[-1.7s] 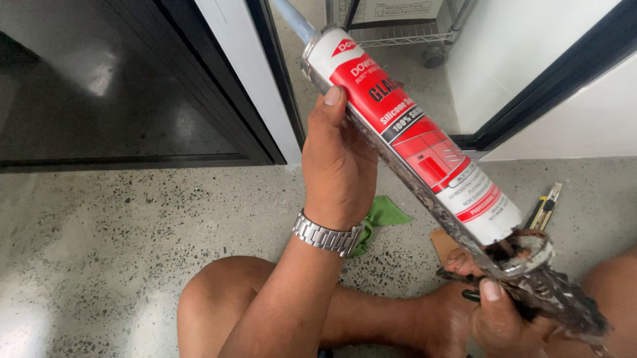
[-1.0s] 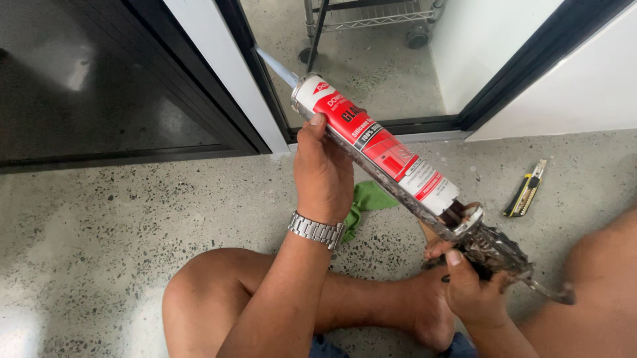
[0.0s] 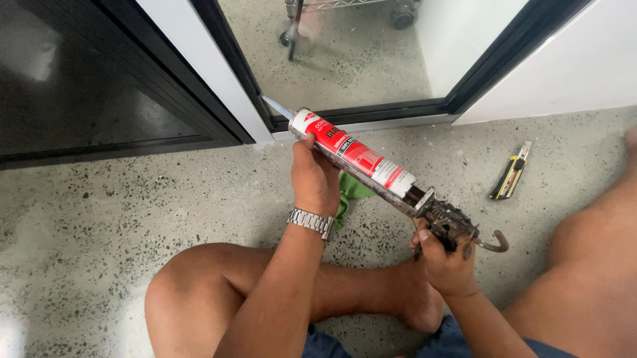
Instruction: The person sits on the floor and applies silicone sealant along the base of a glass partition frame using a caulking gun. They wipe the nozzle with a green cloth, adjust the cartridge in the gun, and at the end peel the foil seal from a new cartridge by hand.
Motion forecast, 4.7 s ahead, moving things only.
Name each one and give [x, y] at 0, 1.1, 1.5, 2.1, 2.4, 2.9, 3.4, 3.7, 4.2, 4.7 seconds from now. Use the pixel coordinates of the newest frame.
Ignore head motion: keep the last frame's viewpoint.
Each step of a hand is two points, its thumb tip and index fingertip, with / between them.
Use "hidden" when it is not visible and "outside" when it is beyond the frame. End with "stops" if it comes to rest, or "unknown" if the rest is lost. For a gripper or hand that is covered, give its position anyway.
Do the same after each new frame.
caulking gun with red and white sealant cartridge: [380, 174] [370, 178] [370, 167] [376, 136] [374, 159] [484, 166] [537, 218] [495, 228] [475, 236] [359, 195]
green cloth: [349, 191] [349, 191] [349, 191] [349, 191] [349, 191] [362, 200] [327, 182] [324, 184] [326, 196] [299, 194]
left hand: [306, 136]/[322, 127] [308, 147]/[320, 142] [308, 142]/[320, 142] [296, 124]/[310, 131] [288, 162]/[309, 160] [341, 210]/[337, 191] [298, 148]/[313, 136] [305, 150]/[317, 146] [322, 186]/[319, 180] [297, 160]/[319, 159]
right hand: [423, 231]/[421, 235] [409, 230]/[409, 231] [413, 214]/[405, 211] [423, 157]/[413, 172] [432, 181]/[416, 185] [617, 266]/[589, 216] [635, 321]/[593, 295] [632, 311]/[560, 283] [537, 332]/[531, 295] [413, 263]/[409, 240]

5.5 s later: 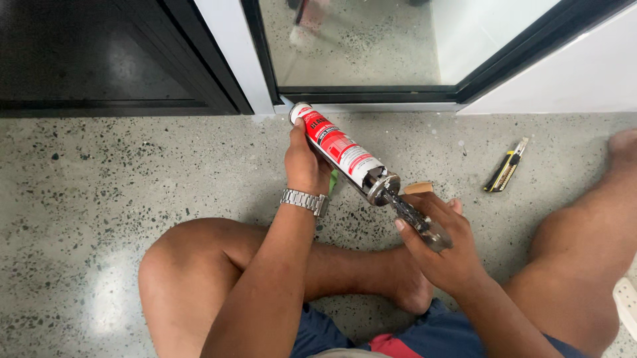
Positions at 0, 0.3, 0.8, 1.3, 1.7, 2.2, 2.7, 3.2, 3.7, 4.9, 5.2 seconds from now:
caulking gun with red and white sealant cartridge: [356, 165] [354, 158] [351, 153] [373, 147] [419, 144] [484, 150] [529, 156] [547, 159] [530, 149] outside [616, 207]
green cloth: [333, 179] [333, 179] [333, 179] [333, 179] [333, 179] [333, 179] [333, 179] [333, 179] [333, 179] [344, 178] [373, 129]
left hand: [297, 120]/[318, 122] [294, 116]/[316, 117] [291, 113]/[313, 114] [311, 110]/[334, 111] [355, 106]/[376, 114] [412, 106]/[433, 121] [452, 106]/[471, 123] [477, 106]/[495, 123] [477, 101]/[496, 115] [334, 177]/[328, 150] [342, 121]/[345, 112]
right hand: [402, 222]/[403, 202] [398, 221]/[407, 213] [396, 220]/[409, 208] [420, 217]/[428, 203] [468, 218]/[476, 221] [533, 224]/[542, 220] [573, 231]/[573, 225] [590, 237]/[592, 239] [561, 229]/[570, 227] outside outside

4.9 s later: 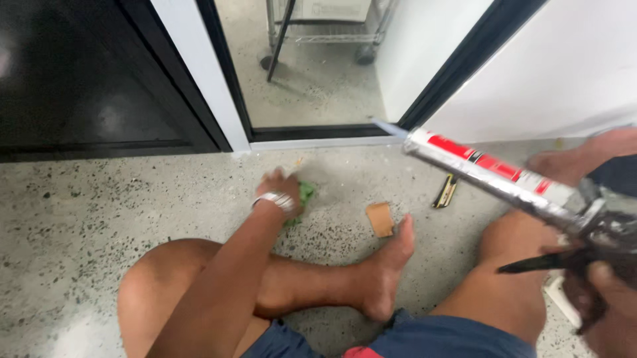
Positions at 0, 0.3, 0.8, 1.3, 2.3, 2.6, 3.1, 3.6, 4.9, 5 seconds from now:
caulking gun with red and white sealant cartridge: [527, 187] [512, 205] [499, 216] [417, 255] [436, 164] [448, 149] [455, 137] [455, 134] [475, 137] [475, 138]
green cloth: [302, 195] [313, 150] [349, 122] [302, 134] [330, 231] stops
left hand: [300, 202]/[295, 179] [301, 152]/[304, 145] [334, 121]/[343, 117] [298, 144]/[300, 140] [466, 121]/[448, 80] [494, 105]/[470, 56] [516, 89]/[488, 31] [506, 75]/[492, 31] [531, 64]/[513, 22] [531, 64]/[513, 21]
right hand: [585, 251]/[551, 238] [579, 277]/[547, 254] [635, 297]/[558, 270] [536, 324]/[507, 280] [434, 261]/[451, 228] [417, 240]/[449, 208] [412, 227]/[450, 199] [413, 232]/[450, 205] [421, 241]/[461, 221] [418, 242]/[461, 221]

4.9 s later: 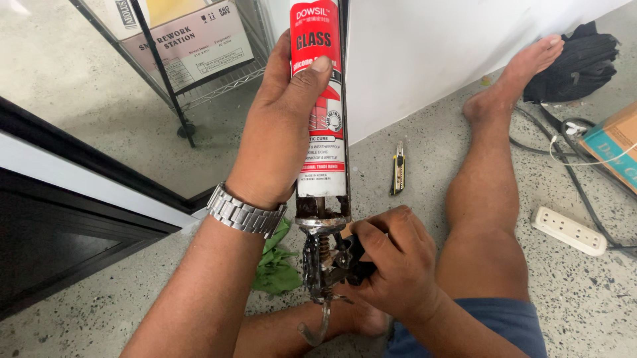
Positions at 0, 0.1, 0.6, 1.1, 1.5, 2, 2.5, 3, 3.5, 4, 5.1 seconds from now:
caulking gun with red and white sealant cartridge: [322, 144] [322, 145] [323, 146] [326, 156] [327, 161] [326, 165] [325, 173] [327, 191] [329, 200] [330, 206] [334, 210]
left hand: [320, 64]/[306, 27] [319, 64]/[306, 26] [319, 63]/[310, 30] [322, 81]/[321, 51] [324, 88]/[327, 64] [325, 91]/[330, 71] [323, 105]/[326, 85] [324, 130]/[330, 119] [325, 147]/[331, 138] [325, 158]/[334, 157] [328, 172]/[336, 178]
right hand: [329, 262]/[357, 226] [325, 265]/[357, 226] [321, 283]/[361, 233] [324, 279]/[363, 246] [329, 282]/[366, 247] [328, 293]/[365, 255] [332, 285]/[364, 252] [336, 298]/[366, 259] [336, 301]/[364, 260] [339, 305]/[368, 282] [345, 295]/[370, 277]

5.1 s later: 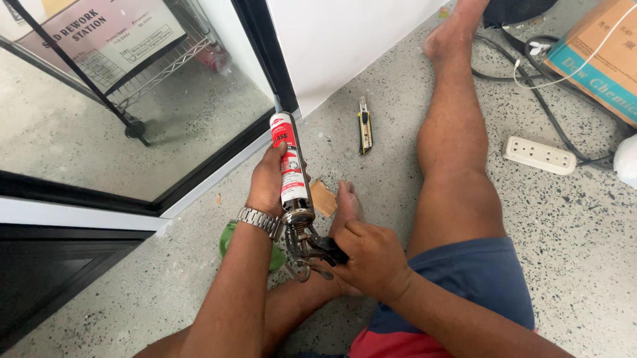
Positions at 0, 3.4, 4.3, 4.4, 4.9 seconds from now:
caulking gun with red and white sealant cartridge: [293, 183] [211, 180] [309, 230] [335, 213] [392, 180]
green cloth: [249, 247] [249, 247] [249, 247] [249, 247] [230, 199]
left hand: [282, 144]/[294, 149] [185, 191]/[207, 126] [236, 214]/[249, 192] [252, 216]/[249, 202] [222, 214]/[221, 205]
right hand: [316, 265]/[338, 242] [314, 207]/[294, 148] [383, 276]/[363, 263] [396, 265]/[380, 250] [411, 33]/[418, 2]

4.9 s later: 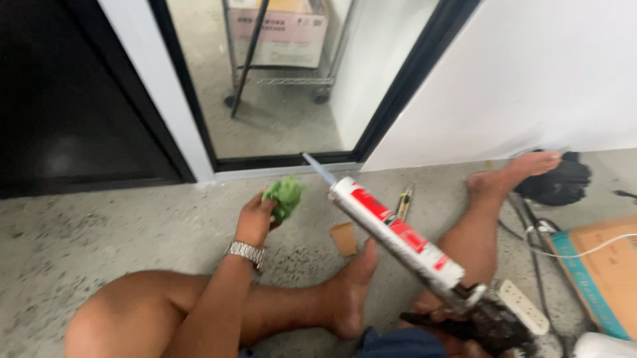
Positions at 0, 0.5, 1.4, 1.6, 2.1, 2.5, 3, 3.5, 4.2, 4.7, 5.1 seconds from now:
caulking gun with red and white sealant cartridge: [423, 257] [408, 250] [401, 253] [387, 240] [380, 219] [381, 214] [379, 214] [374, 218] [363, 219] [356, 209] [446, 236]
green cloth: [283, 197] [272, 178] [270, 245] [270, 245] [270, 245] [270, 245] [270, 245] [270, 245] [270, 245] [270, 245] [276, 260]
left hand: [270, 204]/[271, 197] [257, 187]/[271, 177] [308, 232]/[292, 202] [352, 176]/[356, 181] [370, 151]/[385, 161] [371, 146]/[387, 159] [370, 145]/[387, 161] [363, 155]/[378, 168] [349, 172]/[362, 179] [367, 181]/[380, 194] [289, 257]/[278, 235]
right hand: [494, 169]/[506, 155] [499, 137]/[513, 126] [434, 348]/[436, 316] [407, 327]/[410, 295] [401, 298]/[399, 264] [401, 292]/[398, 259] [396, 296]/[399, 268] [390, 290]/[395, 268] [379, 282]/[388, 262] [381, 253]/[384, 231] [482, 303]/[486, 283]

